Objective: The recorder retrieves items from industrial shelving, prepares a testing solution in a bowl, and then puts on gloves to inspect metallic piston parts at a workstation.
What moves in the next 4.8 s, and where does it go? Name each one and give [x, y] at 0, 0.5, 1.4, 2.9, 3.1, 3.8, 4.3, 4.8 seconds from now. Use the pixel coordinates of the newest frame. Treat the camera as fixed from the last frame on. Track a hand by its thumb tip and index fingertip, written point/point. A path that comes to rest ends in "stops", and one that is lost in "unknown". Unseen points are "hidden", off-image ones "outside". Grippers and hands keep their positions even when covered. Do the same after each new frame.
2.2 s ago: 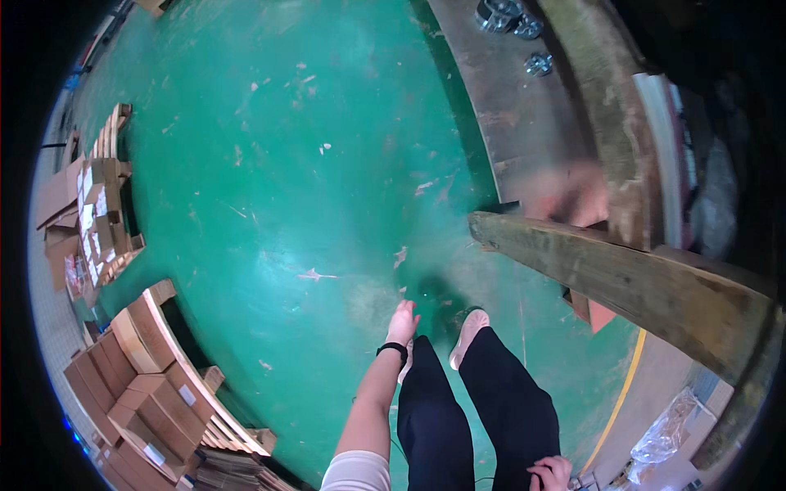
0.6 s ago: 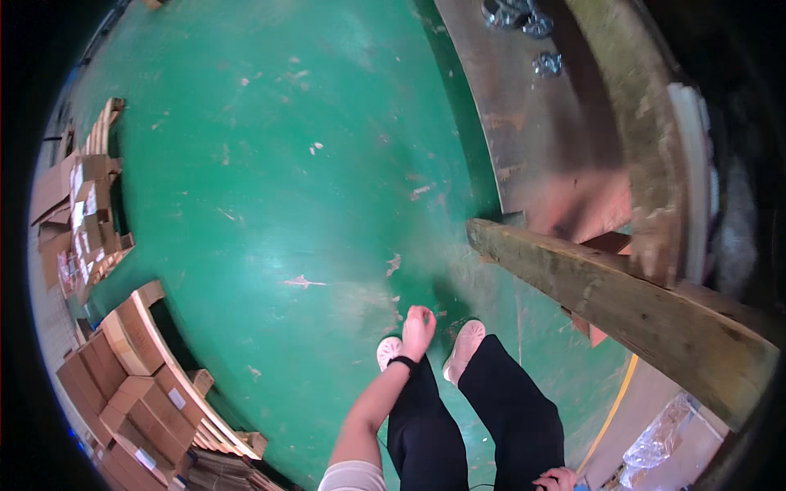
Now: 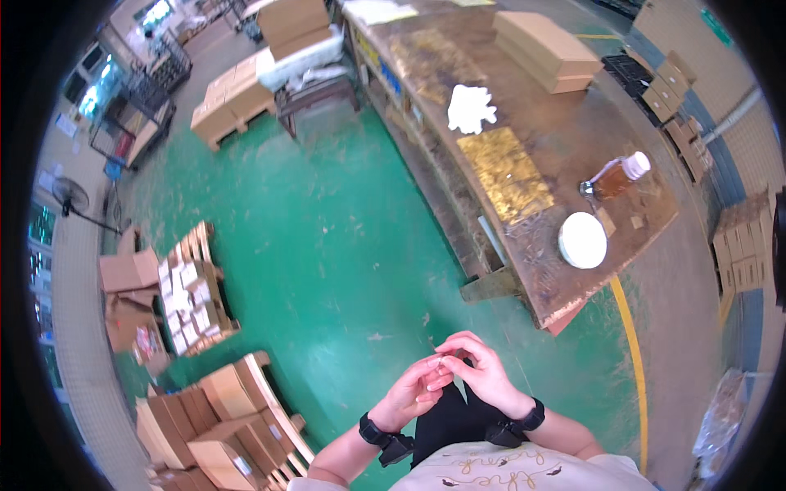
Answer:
small pill: hidden hidden hidden [597, 214] [613, 206] hidden hidden hidden
left hand: [435, 359]/[448, 361] [483, 304]/[485, 309] [458, 134]/[459, 139] [598, 178]/[617, 187] [616, 169]/[638, 182] unknown
right hand: [448, 358]/[444, 346] [491, 281]/[483, 285] [511, 192]/[514, 192] [615, 292]/[613, 287] [611, 291]/[607, 287] [602, 267]/[598, 266] [601, 272]/[598, 271] [595, 283]/[600, 286]

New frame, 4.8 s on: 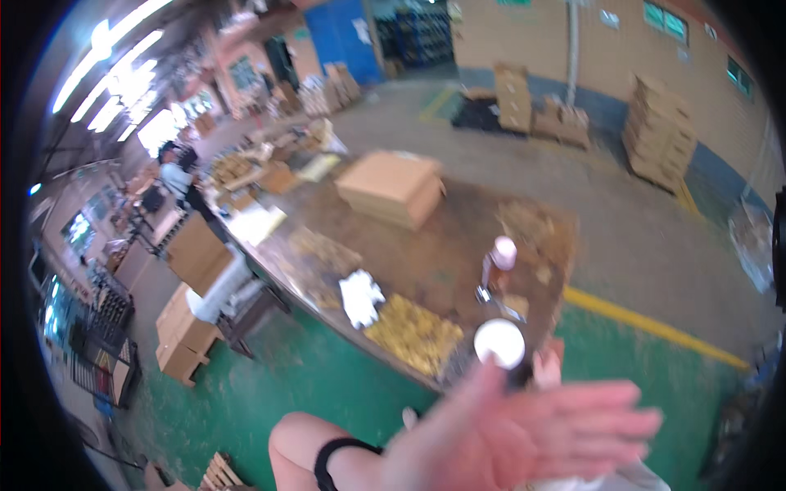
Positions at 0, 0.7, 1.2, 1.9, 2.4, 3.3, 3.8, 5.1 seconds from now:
white ceramic bowl: [499, 344] [489, 345] [499, 388] [518, 436] [516, 444] [550, 441] [543, 428] outside
left hand: [488, 346]/[625, 382] [443, 386]/[441, 373] [437, 418]/[454, 374] unknown
right hand: [536, 355]/[545, 350] [515, 352]/[514, 349] [564, 385]/[550, 357] [629, 486]/[620, 373] outside/[633, 374] outside/[639, 379] [667, 486]/[661, 349] unknown

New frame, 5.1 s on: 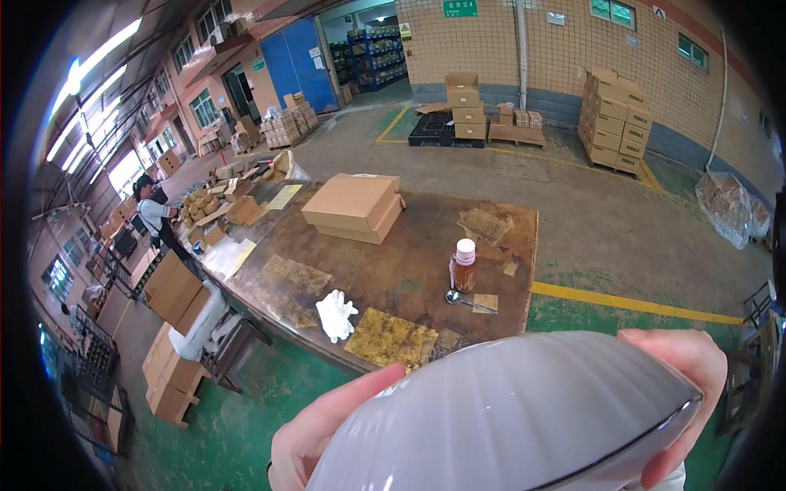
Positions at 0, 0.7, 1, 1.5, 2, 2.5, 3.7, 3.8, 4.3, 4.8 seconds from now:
white ceramic bowl: [506, 417] [504, 456] [522, 454] [570, 428] [641, 401] hidden [460, 350] stops
right hand: outside/[610, 352] [651, 468]/[656, 346] outside/[624, 337] [663, 489]/[616, 334] unknown

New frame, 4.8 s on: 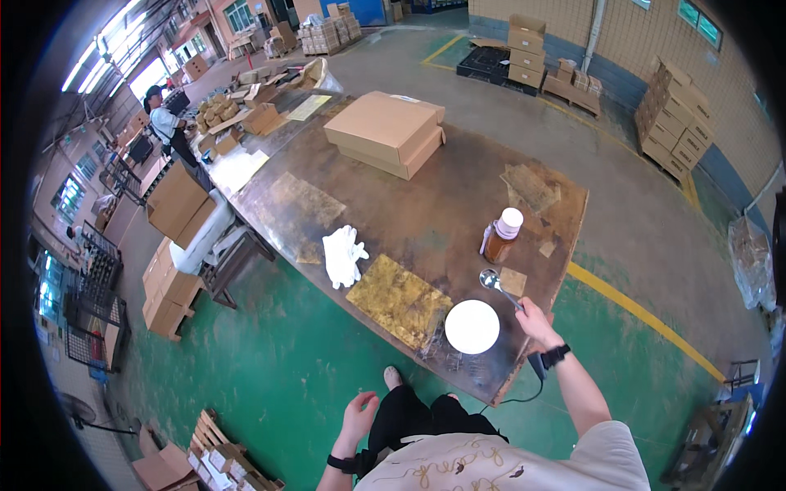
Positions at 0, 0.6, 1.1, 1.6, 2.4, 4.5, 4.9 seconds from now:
metal spoon: [501, 290] [484, 338] stops
pink bottle cap: [510, 222] [510, 222] [510, 222] [510, 222] [491, 264] [460, 319] [460, 319]
left hand: [376, 400]/[374, 395] [390, 442]/[382, 436] [345, 414]/[338, 399] [445, 277]/[440, 251] [488, 273]/[487, 245] [406, 401]/[394, 394] [354, 467]/[355, 469]
right hand: [518, 312]/[520, 308] [495, 353]/[496, 347] [526, 358]/[531, 352] [555, 354]/[559, 339] [538, 298]/[537, 284] [503, 292]/[537, 253] [562, 381]/[577, 365]

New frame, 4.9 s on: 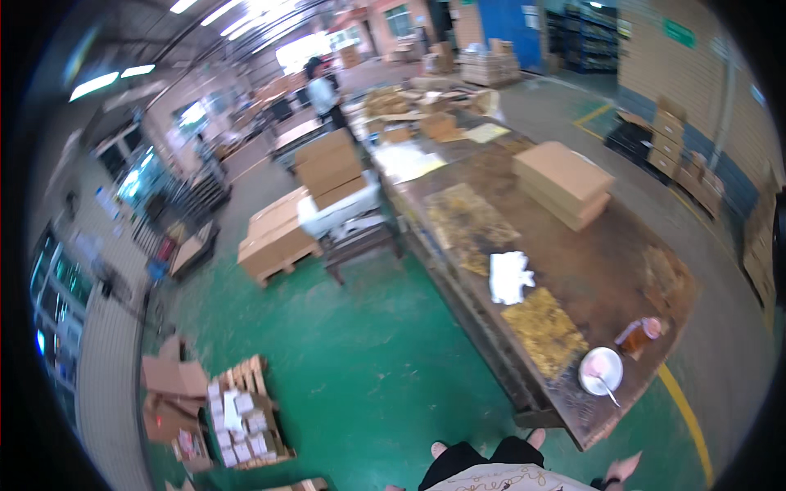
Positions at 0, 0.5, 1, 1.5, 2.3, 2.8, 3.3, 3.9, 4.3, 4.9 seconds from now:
white work glove: [510, 276] [510, 276] [510, 276] [498, 289] [500, 310] [523, 299] [409, 229] [273, 266] [252, 243] [223, 228]
white work glove: hidden hidden hidden [512, 271] [512, 271] [514, 276] [345, 238] hidden hidden hidden
left hand: [399, 467]/[396, 469] [355, 444]/[358, 446] [346, 398]/[345, 398] [373, 302]/[376, 301] [482, 289]/[494, 275] [506, 270]/[504, 270] [347, 265]/[349, 270] [262, 322]/[261, 325] [263, 336]/[268, 345] [215, 306]/[212, 307]
right hand: [622, 455]/[640, 444] [491, 366]/[494, 369] [525, 311]/[532, 308] [493, 277]/[498, 275] [495, 309]/[499, 306] [526, 290]/[529, 289] [399, 218]/[399, 215] [262, 247]/[262, 244] [241, 230]/[241, 229] [206, 234]/[206, 232]

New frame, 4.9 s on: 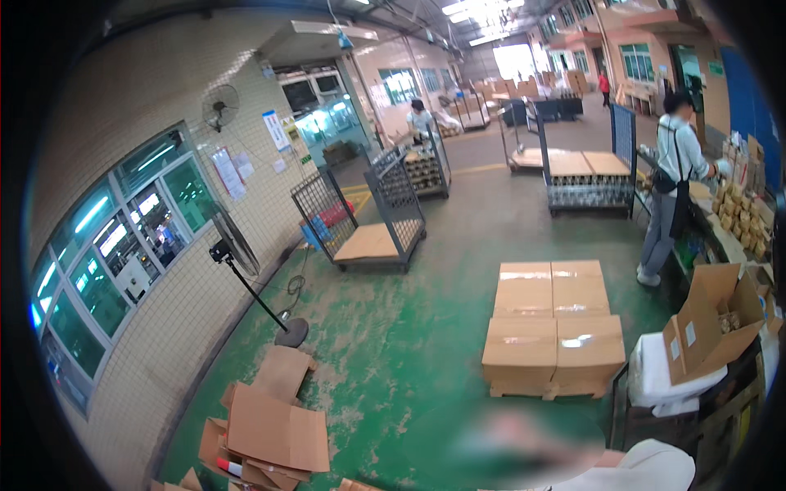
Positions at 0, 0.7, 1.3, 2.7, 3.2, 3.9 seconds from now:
white work glove: [525, 399] [437, 285] [422, 234] [444, 171] [454, 159] [447, 153]
left hand: [406, 466]/[399, 463] [410, 299]/[408, 303] [421, 231]/[419, 238] [445, 169]/[443, 172] [458, 154]/[458, 156] [449, 149]/[448, 151]
right hand: [491, 426]/[492, 423] [433, 273]/[432, 270] [419, 223]/[419, 221] [446, 170]/[443, 171] [456, 156]/[452, 159] [447, 151]/[443, 155]

